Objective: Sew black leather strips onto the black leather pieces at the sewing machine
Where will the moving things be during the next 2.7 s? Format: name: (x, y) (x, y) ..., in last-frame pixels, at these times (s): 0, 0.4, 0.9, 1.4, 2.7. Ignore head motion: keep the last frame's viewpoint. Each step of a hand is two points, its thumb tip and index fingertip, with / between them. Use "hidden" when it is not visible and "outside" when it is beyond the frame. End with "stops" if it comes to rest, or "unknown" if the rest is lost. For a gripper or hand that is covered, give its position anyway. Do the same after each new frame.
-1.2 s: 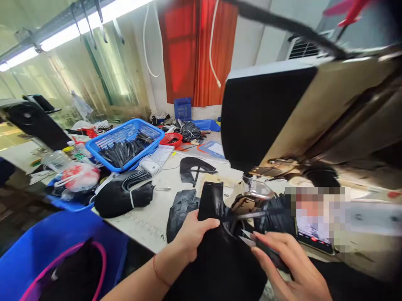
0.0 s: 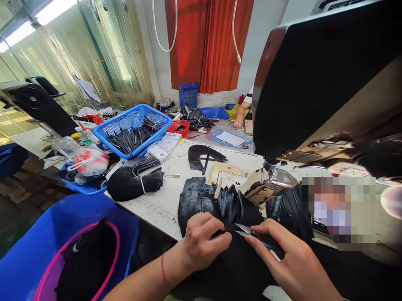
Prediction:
thread snips with teal handle: (251, 233) (252, 231) (333, 241) (286, 211) (321, 267)
black leather shoe piece: (234, 261) (242, 264) (221, 226) hidden hidden
left hand: (226, 235)/(231, 241) (235, 245)/(231, 257) (205, 188)/(203, 183) (206, 200)/(207, 198) (229, 222)/(230, 224)
right hand: (249, 236)/(252, 234) (246, 230)/(252, 234) (299, 222)/(288, 232) (274, 206)/(280, 215) (337, 270)/(307, 246)

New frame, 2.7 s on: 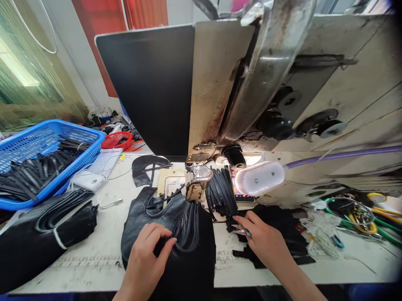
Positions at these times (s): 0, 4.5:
thread snips with teal handle: (244, 232) (210, 240)
black leather shoe piece: (179, 263) (163, 276)
left hand: (170, 236)/(171, 239) (171, 262)/(171, 263)
right hand: (251, 228)/(234, 219) (188, 267)/(200, 273)

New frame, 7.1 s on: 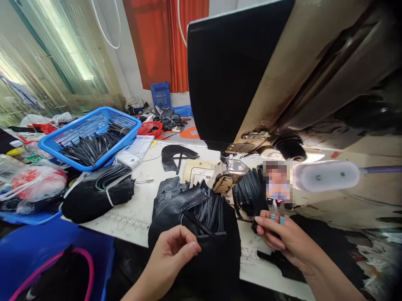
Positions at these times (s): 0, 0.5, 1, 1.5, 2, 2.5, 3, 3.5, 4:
thread snips with teal handle: (278, 214) (216, 221) (213, 218) (207, 214) (198, 212) (196, 212) (200, 214) (201, 215) (234, 201)
black leather shoe piece: (192, 230) (192, 230) (173, 243) (157, 238) (148, 235) (151, 232) (154, 228) (157, 224) (191, 204)
black leather strip: (200, 225) (191, 226) (187, 223) (172, 223) (165, 225) (168, 223) (169, 220) (171, 218) (203, 202)
left hand: (198, 241)/(193, 251) (178, 272)/(171, 296) (170, 250)/(165, 254) (170, 233)/(165, 217) (163, 233)/(166, 215) (165, 236)/(167, 217) (170, 233)/(170, 218) (174, 227)/(174, 217) (204, 206)/(199, 193)
right hand: (253, 212)/(260, 228) (199, 230)/(208, 235) (196, 225)/(204, 233) (183, 224)/(193, 226) (173, 223)/(189, 227) (173, 227)/(181, 223) (175, 224)/(181, 222) (177, 223)/(182, 221) (209, 197)/(212, 208)

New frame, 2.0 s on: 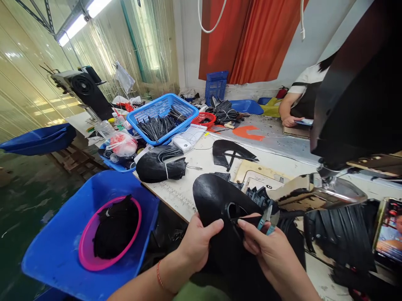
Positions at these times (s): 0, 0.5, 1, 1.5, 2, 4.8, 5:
thread snips with teal handle: (269, 219) (263, 219) (268, 223) (270, 224) (333, 230) (369, 223) (366, 221)
black leather shoe piece: (223, 217) (223, 216) (226, 213) (231, 212) (284, 209) (346, 206) (347, 206)
black leather strip: (234, 216) (233, 215) (235, 213) (238, 212) (289, 213) (349, 198) (346, 197)
left hand: (228, 221)/(225, 206) (229, 225)/(225, 208) (232, 225)/(227, 211) (238, 222)/(233, 212) (292, 217)/(277, 200) (342, 188)/(332, 178) (341, 188)/(331, 181)
right hand: (237, 217)/(249, 229) (234, 221)/(236, 221) (236, 219)/(236, 219) (239, 219)/(239, 220) (293, 211)/(285, 223) (360, 207)/(339, 186) (352, 205)/(333, 189)

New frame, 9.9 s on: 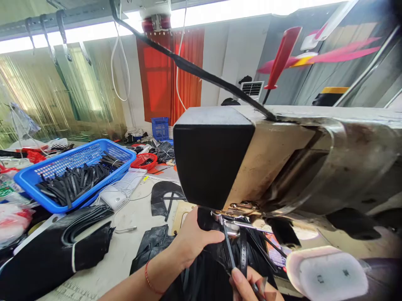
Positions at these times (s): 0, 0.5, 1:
black leather shoe piece: (217, 247) (185, 260) (151, 275)

